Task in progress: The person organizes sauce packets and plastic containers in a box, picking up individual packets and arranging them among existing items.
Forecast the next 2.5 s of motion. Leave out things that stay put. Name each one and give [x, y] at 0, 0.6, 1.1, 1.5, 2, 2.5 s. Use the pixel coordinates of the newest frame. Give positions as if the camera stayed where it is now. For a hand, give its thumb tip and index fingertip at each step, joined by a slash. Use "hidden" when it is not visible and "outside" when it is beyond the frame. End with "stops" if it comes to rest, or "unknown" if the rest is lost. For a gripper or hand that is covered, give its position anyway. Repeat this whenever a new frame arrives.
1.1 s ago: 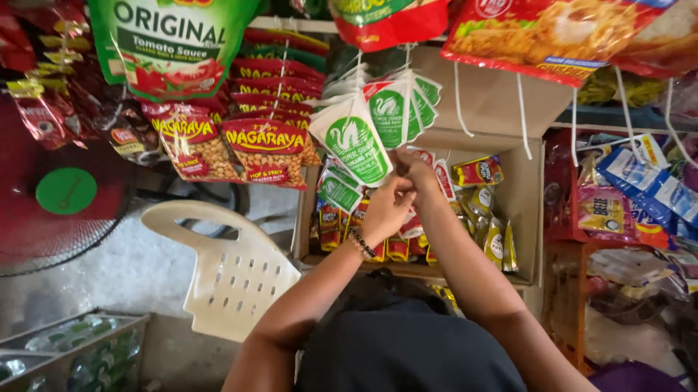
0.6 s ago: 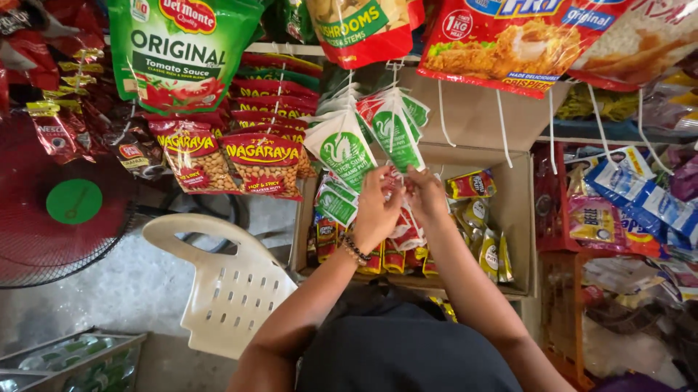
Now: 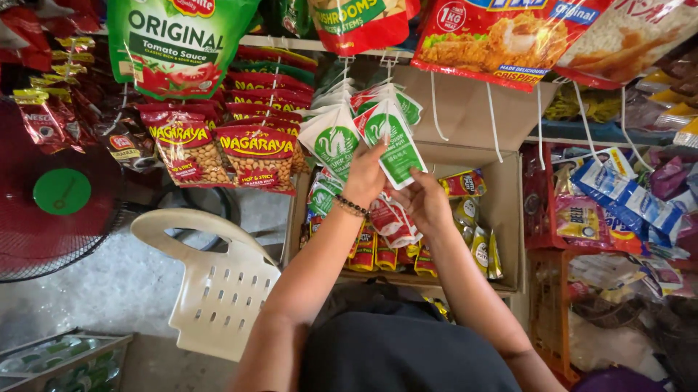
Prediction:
green and red Silver Swan sachets: [393, 145] [392, 144] [396, 146] [392, 162] [390, 181] [383, 210]
left hand: [385, 140]/[385, 127] [379, 131]/[382, 121] [374, 116]/[391, 114] [371, 130]/[393, 126] [369, 148]/[389, 142] [363, 179]/[381, 170]
right hand: [417, 169]/[406, 168] [402, 167]/[400, 164] [402, 177]/[404, 166] [401, 192]/[405, 186] [399, 210]/[402, 200] [387, 247]/[391, 225]

